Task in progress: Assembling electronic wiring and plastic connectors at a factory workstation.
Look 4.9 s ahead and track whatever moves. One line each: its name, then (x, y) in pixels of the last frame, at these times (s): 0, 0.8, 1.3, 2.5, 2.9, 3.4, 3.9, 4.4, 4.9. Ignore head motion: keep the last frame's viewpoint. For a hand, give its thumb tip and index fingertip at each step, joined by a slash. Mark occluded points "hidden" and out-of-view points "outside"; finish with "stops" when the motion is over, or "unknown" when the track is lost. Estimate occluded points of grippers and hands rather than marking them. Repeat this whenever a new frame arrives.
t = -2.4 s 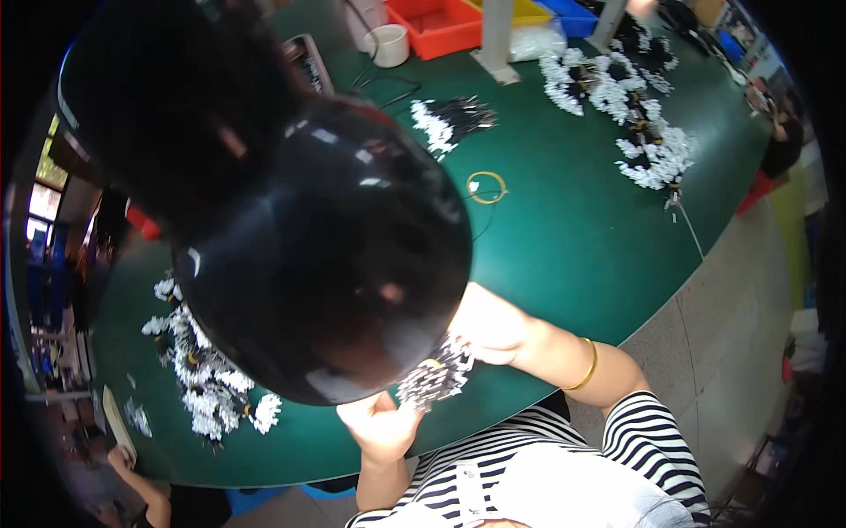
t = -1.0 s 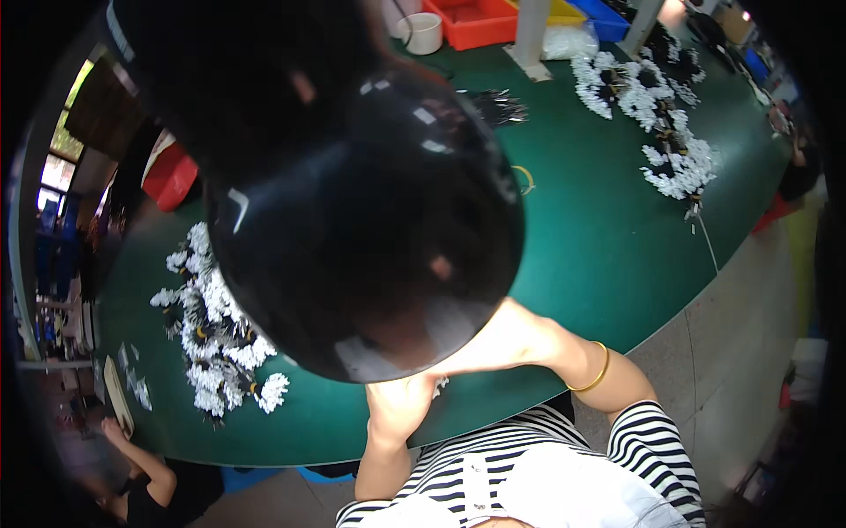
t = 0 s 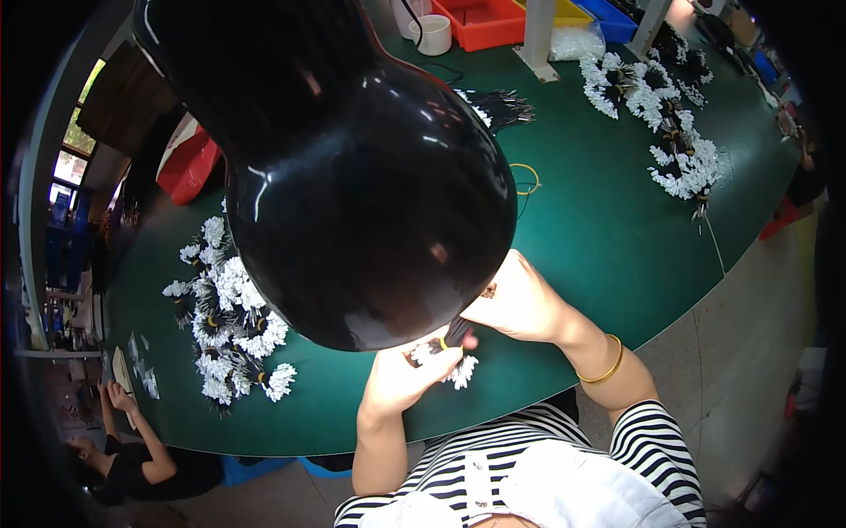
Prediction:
bundle of black wires with white connectors: (451, 343) hidden hidden (444, 379) (447, 382) (446, 381) hidden hidden hidden
left hand: (457, 352)/(462, 333) (404, 333)/(403, 294) (392, 333)/(415, 301) (408, 370)/(412, 324) (401, 375)/(406, 325) (426, 329)/(459, 310) (429, 329)/(431, 302) (408, 337)/(396, 308) (367, 334)/(369, 302)
right hand: (449, 301)/(440, 277) (474, 285)/(460, 254) (467, 297)/(457, 264) (452, 310)/(442, 298) (456, 303)/(441, 289) (461, 283)/(456, 277) (468, 274)/(460, 278) (445, 307)/(440, 291) (444, 305)/(438, 292)

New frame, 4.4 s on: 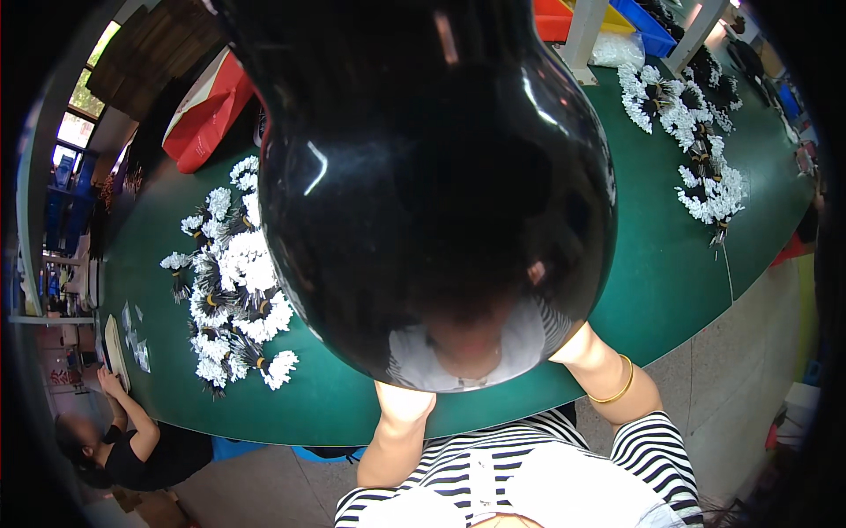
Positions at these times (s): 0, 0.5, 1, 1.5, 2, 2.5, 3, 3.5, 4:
left hand: (426, 335)/(415, 303) (383, 329)/(388, 295) (398, 330)/(409, 297) (403, 323)/(418, 293) (409, 321)/(437, 298) (438, 321)/(438, 304) (400, 326)/(398, 294) (414, 319)/(407, 295) (419, 304)/(412, 303)
right hand: (474, 311)/(470, 292) (472, 308)/(467, 293) (474, 313)/(462, 292) (481, 289)/(473, 271) (480, 292)/(480, 285) (478, 299)/(474, 298) (482, 300)/(470, 293) (483, 305)/(473, 305) (471, 298)/(464, 296)

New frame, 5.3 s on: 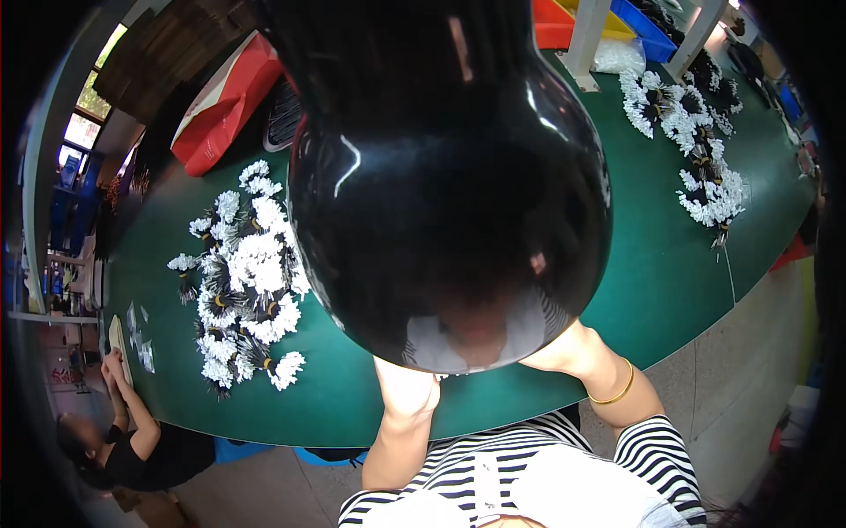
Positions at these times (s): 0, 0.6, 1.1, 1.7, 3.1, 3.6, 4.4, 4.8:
bundle of black wires with white connectors: (443, 376) hidden hidden hidden (453, 392) (458, 384) (463, 394) hidden
left hand: (434, 322)/(411, 296) (429, 326)/(398, 295) (415, 326)/(412, 306) (384, 327)/(414, 304) (420, 328)/(426, 331) (439, 331)/(435, 311) (447, 331)/(447, 308) (453, 333)/(453, 311)
right hand: (473, 321)/(463, 309) (478, 311)/(472, 304) (475, 317)/(467, 315) (475, 317)/(468, 325) (474, 325)/(476, 322) (480, 306)/(473, 294) (481, 304)/(479, 302) (477, 307)/(479, 303)

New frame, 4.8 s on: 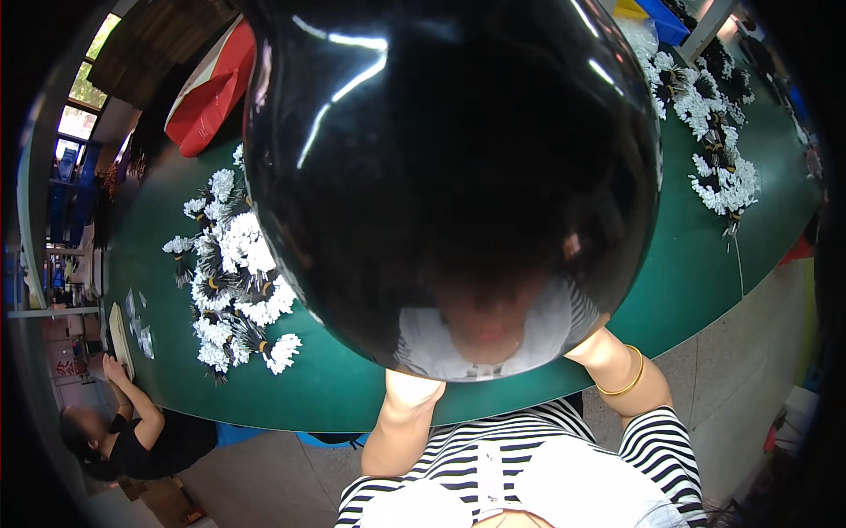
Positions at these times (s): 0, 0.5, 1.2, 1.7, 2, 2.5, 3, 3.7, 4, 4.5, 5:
bundle of black wires with white connectors: hidden hidden (458, 377) (456, 362) (443, 333) (447, 329) (458, 327) (461, 336) (454, 345) (470, 351) hidden
left hand: (457, 315)/(457, 291) (427, 304)/(418, 281) (425, 308)/(410, 281) (432, 302)/(398, 268) (438, 291)/(436, 295) (448, 292)/(444, 295) (441, 281)/(436, 277) (433, 303)/(391, 258) (436, 298)/(420, 263) (452, 302)/(448, 289) (421, 319)/(389, 285)
right hand: (483, 288)/(486, 284) (482, 288)/(480, 273) (489, 293)/(483, 284) (493, 288)/(480, 274) (478, 283)/(476, 278) (476, 285)/(475, 284) (477, 271)/(472, 269) (477, 269)/(471, 260) (485, 267)/(484, 248) (482, 285)/(479, 273) (488, 279)/(478, 266)

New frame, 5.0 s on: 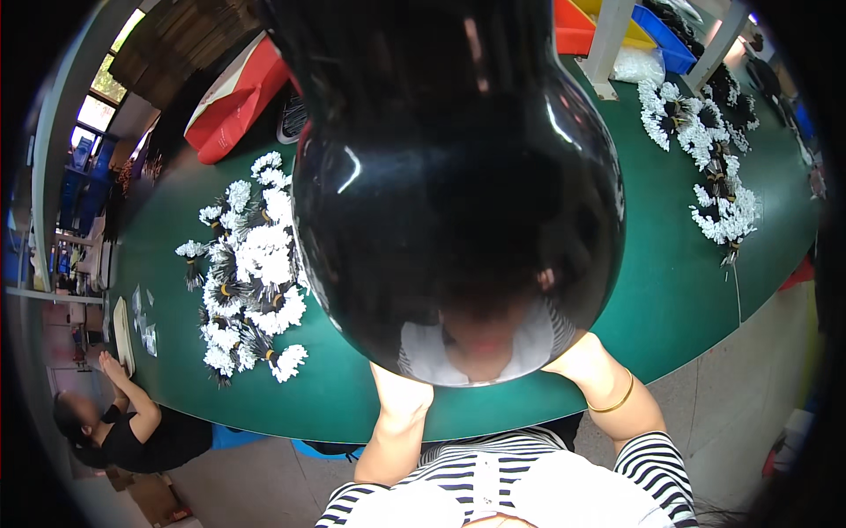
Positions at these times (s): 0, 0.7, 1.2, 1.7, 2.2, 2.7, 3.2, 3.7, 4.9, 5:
left hand: (422, 339)/(395, 306) (440, 325)/(417, 297) (439, 324)/(427, 304) (437, 326)/(427, 309) (434, 324)/(425, 308) (440, 326)/(434, 313) (436, 338)/(429, 309) (426, 319)/(422, 294) (437, 356)/(438, 334) (431, 340)/(434, 320)
right hand: (487, 305)/(479, 292) (485, 318)/(477, 305) (486, 319)/(486, 311) (485, 323)/(484, 314) (489, 323)/(484, 314) (491, 321)/(486, 310) (485, 320)/(480, 309) (479, 322)/(480, 312) (482, 320)/(478, 304) (482, 316)/(477, 295)

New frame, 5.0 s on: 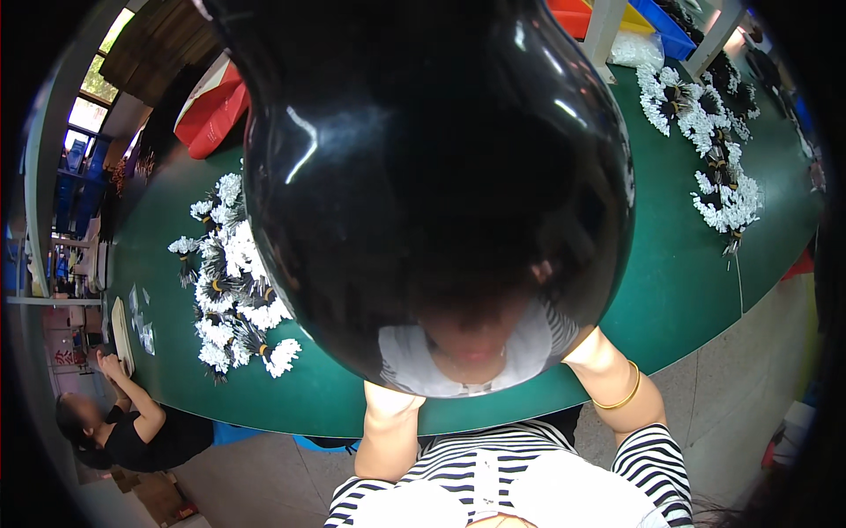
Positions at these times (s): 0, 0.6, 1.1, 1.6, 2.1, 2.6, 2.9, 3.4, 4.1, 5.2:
left hand: (426, 331)/(428, 310) (401, 309)/(408, 295) (459, 326)/(449, 295) (444, 323)/(429, 290) (450, 336)/(445, 310) (439, 325)/(436, 304) (444, 336)/(444, 318) (440, 336)/(443, 311) (462, 332)/(449, 294) (460, 329)/(456, 304)

